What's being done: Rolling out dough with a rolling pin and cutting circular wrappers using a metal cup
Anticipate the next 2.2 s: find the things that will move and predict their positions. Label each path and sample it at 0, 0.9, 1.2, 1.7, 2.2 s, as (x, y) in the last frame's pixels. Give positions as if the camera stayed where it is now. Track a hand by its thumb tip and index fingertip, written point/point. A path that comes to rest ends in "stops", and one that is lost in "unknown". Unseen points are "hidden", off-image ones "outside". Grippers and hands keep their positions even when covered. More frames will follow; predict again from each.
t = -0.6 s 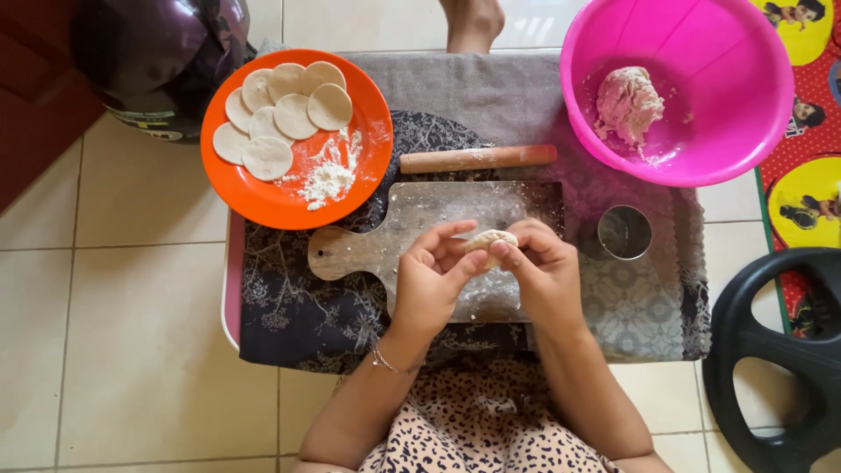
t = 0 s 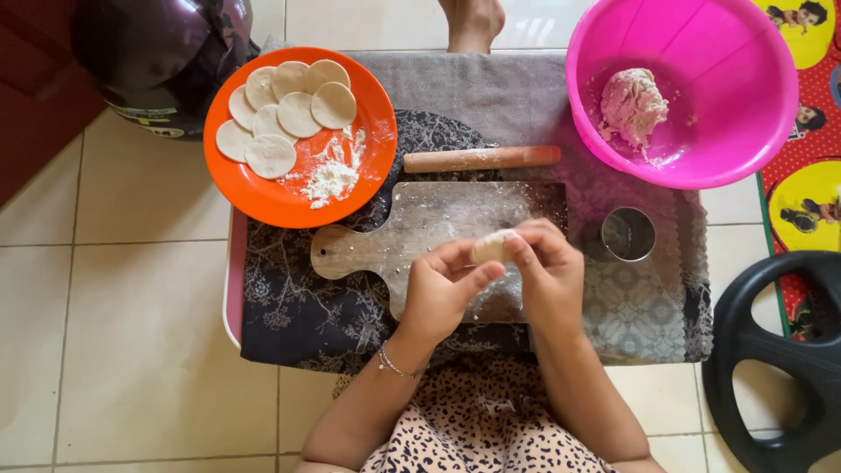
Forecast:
small piece of dough: (493, 247) (485, 234) (492, 222) (488, 223) (484, 236)
left hand: (505, 269)/(495, 247) (481, 236)/(482, 216) (502, 262)/(491, 187) (486, 249)/(475, 206) (487, 257)/(479, 224)
right hand: (507, 239)/(500, 241) (504, 265)/(493, 215) (507, 223)/(497, 201) (498, 240)/(492, 210) (489, 249)/(491, 240)

